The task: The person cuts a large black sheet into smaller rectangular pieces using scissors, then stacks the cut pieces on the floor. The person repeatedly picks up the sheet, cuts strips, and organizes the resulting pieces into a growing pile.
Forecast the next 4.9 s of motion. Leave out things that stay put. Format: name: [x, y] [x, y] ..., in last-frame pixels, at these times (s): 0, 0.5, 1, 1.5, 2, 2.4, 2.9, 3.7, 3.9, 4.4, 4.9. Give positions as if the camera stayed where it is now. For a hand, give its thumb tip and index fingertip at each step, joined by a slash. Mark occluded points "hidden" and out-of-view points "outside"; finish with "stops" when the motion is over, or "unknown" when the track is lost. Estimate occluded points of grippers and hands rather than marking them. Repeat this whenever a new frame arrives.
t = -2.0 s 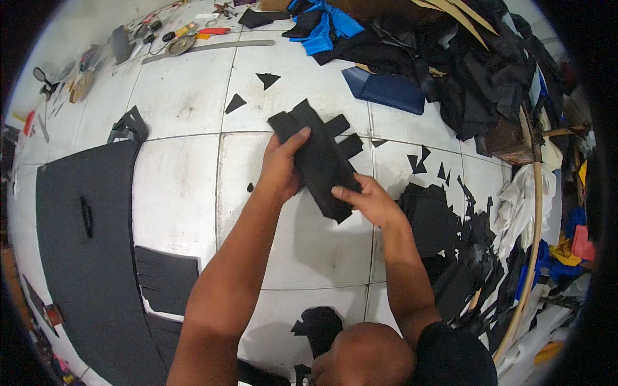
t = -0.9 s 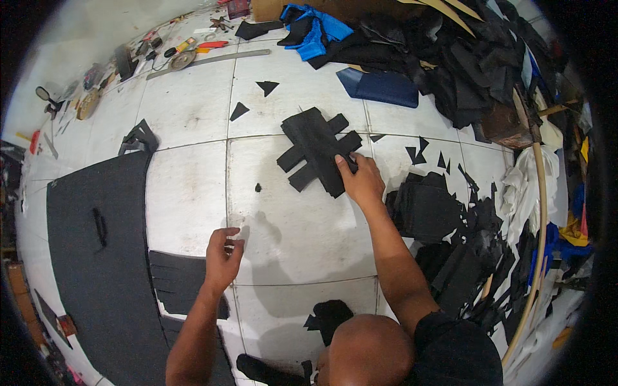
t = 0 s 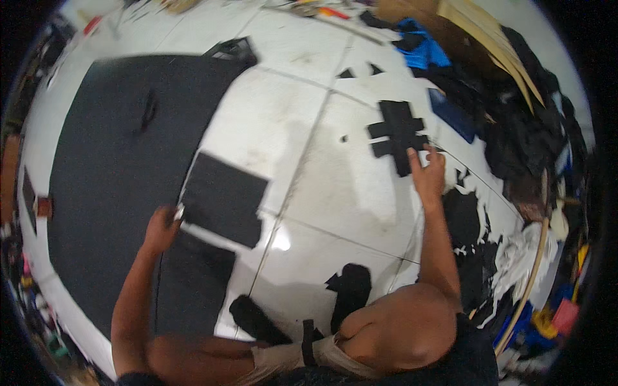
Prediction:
wide stack of black fabric strips: [230, 179] [230, 179] [222, 184] [228, 177] [219, 178] [225, 179] [227, 178] [284, 52] [340, 40] [413, 112] [406, 133]
left hand: [177, 221]/[174, 210] [215, 217]/[209, 194] unknown
right hand: [410, 152]/[425, 146] [274, 189]/[289, 165] [253, 195]/[267, 171] [247, 201]/[262, 176] [237, 199]/[249, 186] [242, 199]/[250, 184] [241, 195]/[252, 183] [286, 53]/[295, 50] [346, 30]/[349, 31] [417, 106]/[411, 101] [427, 146]/[423, 138]

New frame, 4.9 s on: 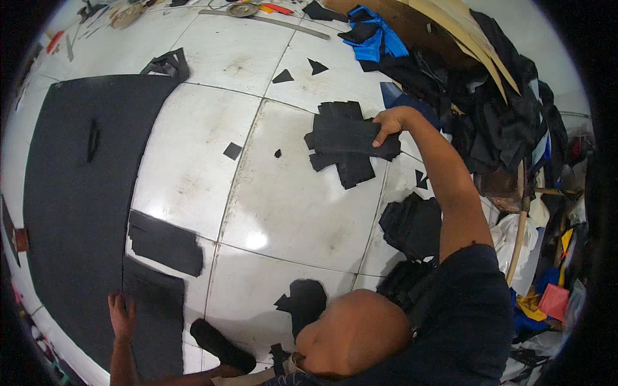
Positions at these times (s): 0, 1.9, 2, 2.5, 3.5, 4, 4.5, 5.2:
bundle of black fabric strips: [166, 236] [164, 232] [164, 232] [168, 231] [165, 234] [259, 108] [360, 87] [354, 140]
left hand: [132, 303]/[124, 294] [178, 272]/[177, 255] [177, 272]/[176, 255] [175, 274]/[175, 258] [172, 275]/[175, 259] [168, 276]/[172, 260] [164, 279]/[169, 261] [163, 280]/[167, 262]
right hand: [378, 148]/[374, 138] [186, 244]/[196, 220] [186, 245]/[196, 221] [183, 251]/[196, 231] [181, 242]/[191, 233] [270, 101]/[275, 100] [370, 75]/[365, 77] [354, 151]/[365, 153]

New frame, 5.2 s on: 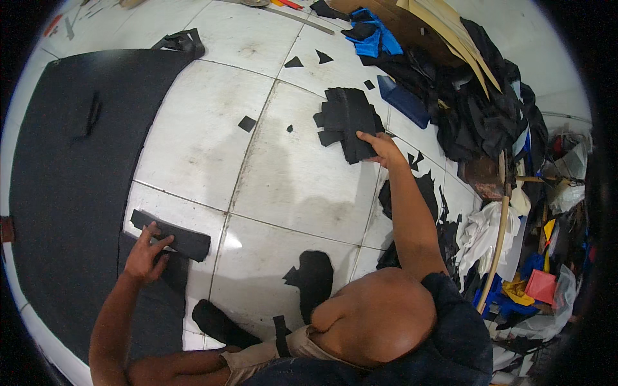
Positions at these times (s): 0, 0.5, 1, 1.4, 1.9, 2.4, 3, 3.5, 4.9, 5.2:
narrow stack of black fabric strips: [172, 236] [172, 236] [176, 234] [173, 235] [174, 236] [170, 236] [163, 234] [155, 236] stops
left hand: [164, 259]/[169, 239] [163, 256]/[169, 239] [170, 245]/[171, 223] [170, 244]/[171, 223] [167, 244]/[170, 225] [166, 244]/[167, 225] [156, 243]/[153, 222] [135, 240]/[133, 229] [151, 267]/[140, 242] [151, 267]/[140, 242]
right hand: [357, 132]/[365, 137] [333, 146]/[345, 141] [207, 261]/[207, 227] [202, 259]/[198, 236] [196, 252]/[201, 237] [190, 254]/[196, 237] [186, 242]/[192, 235] [181, 265]/[186, 242] [179, 267]/[176, 238] [179, 265]/[180, 241]

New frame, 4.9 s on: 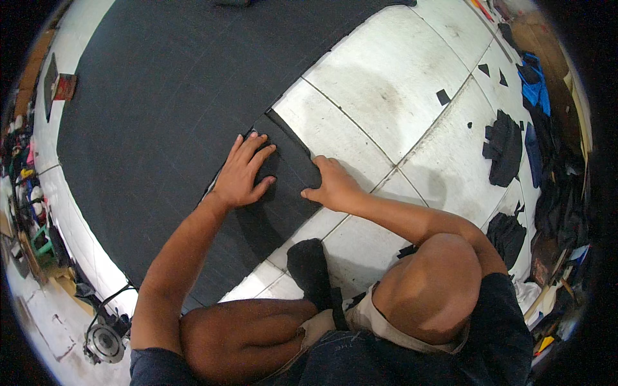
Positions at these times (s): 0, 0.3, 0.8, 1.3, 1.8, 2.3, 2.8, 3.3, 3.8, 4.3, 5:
narrow stack of black fabric strips: [294, 147] [294, 148] [371, 165] [480, 120] [531, 150] [551, 155] [503, 146] stops
left hand: [268, 178]/[272, 146] [269, 178]/[272, 146] [258, 158]/[256, 129] [261, 145]/[264, 123] [264, 147]/[269, 126] [246, 150]/[248, 132] [239, 163]/[240, 150] [245, 163]/[241, 149] [259, 188]/[274, 166] [256, 186]/[275, 169] [258, 187]/[280, 165]
right hand: [307, 193]/[317, 161] [307, 191]/[316, 166] [384, 177]/[377, 166] [509, 135]/[495, 120] [535, 143]/[527, 133] [548, 146]/[545, 144] [498, 130]/[485, 138] [497, 130]/[484, 133] [414, 214]/[412, 190] [287, 209]/[300, 186] [282, 209]/[295, 190]

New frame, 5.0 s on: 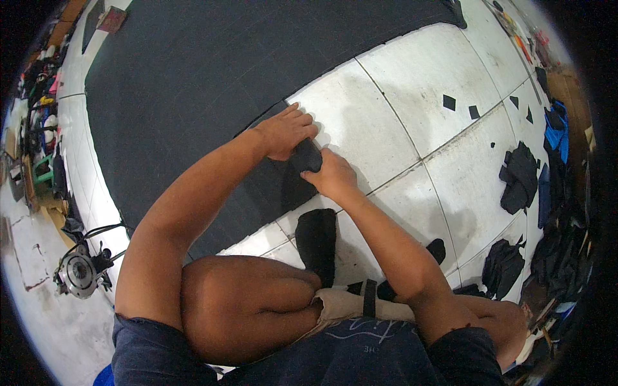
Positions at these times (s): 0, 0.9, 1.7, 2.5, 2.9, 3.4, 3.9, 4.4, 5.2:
loose bundle of black fabric strips: [303, 154] [305, 154] [341, 138] [438, 169] [443, 178] [424, 185] [439, 197] [421, 194] [437, 199]
black fabric strip: hidden hidden [295, 165] [364, 152] [360, 153] [353, 152] [363, 153] [370, 152] [360, 148]
left hand: [287, 147]/[314, 132] [289, 152]/[298, 139] [297, 97]/[302, 83] [358, 180]/[377, 151] [350, 182]/[372, 160] [343, 184]/[365, 163] [345, 186]/[370, 167] [347, 181]/[375, 163] [341, 189]/[369, 169]
right hand: [306, 174]/[323, 159] [302, 172]/[316, 160] [345, 158]/[348, 151] [444, 182]/[434, 177] [460, 195]/[444, 188] [443, 202]/[426, 203] [453, 220]/[437, 216] [429, 225]/[421, 226] [443, 215]/[431, 220]

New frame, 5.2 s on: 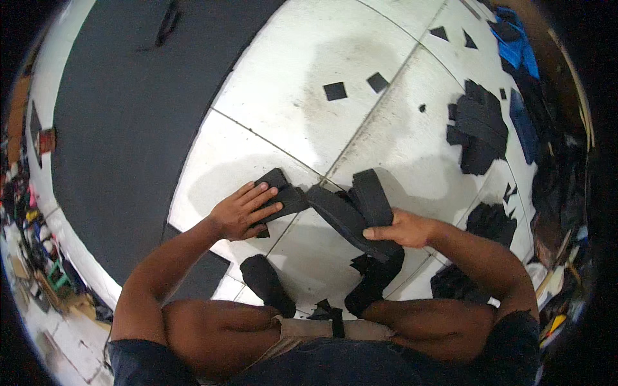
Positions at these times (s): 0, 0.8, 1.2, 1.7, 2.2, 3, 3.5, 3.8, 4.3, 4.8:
loose bundle of black fabric strips: [357, 214] [371, 228] [356, 222] [347, 227] [360, 222] [352, 225] [357, 227] [368, 227] [360, 231] [349, 232]
black fabric strip: [259, 191] [243, 197] stops
black fabric strip: [282, 205] hidden hidden hidden hidden [266, 202] stops
left hand: [263, 231]/[279, 204] [300, 216]/[302, 200] [299, 218]/[298, 200] [291, 211]/[298, 192] [292, 211]/[295, 195] [323, 229]/[319, 242] [339, 220]/[349, 218] [336, 228]/[342, 228] [339, 240]/[340, 238] [336, 245]/[338, 246]
right hand: [365, 233]/[362, 234] [379, 245]/[372, 253] [368, 248]/[364, 250] [344, 250]/[342, 255] [368, 248]/[369, 251] [349, 241]/[346, 243] [359, 243]/[353, 241] [377, 233]/[367, 233] [367, 256]/[366, 259] [347, 262]/[342, 258]

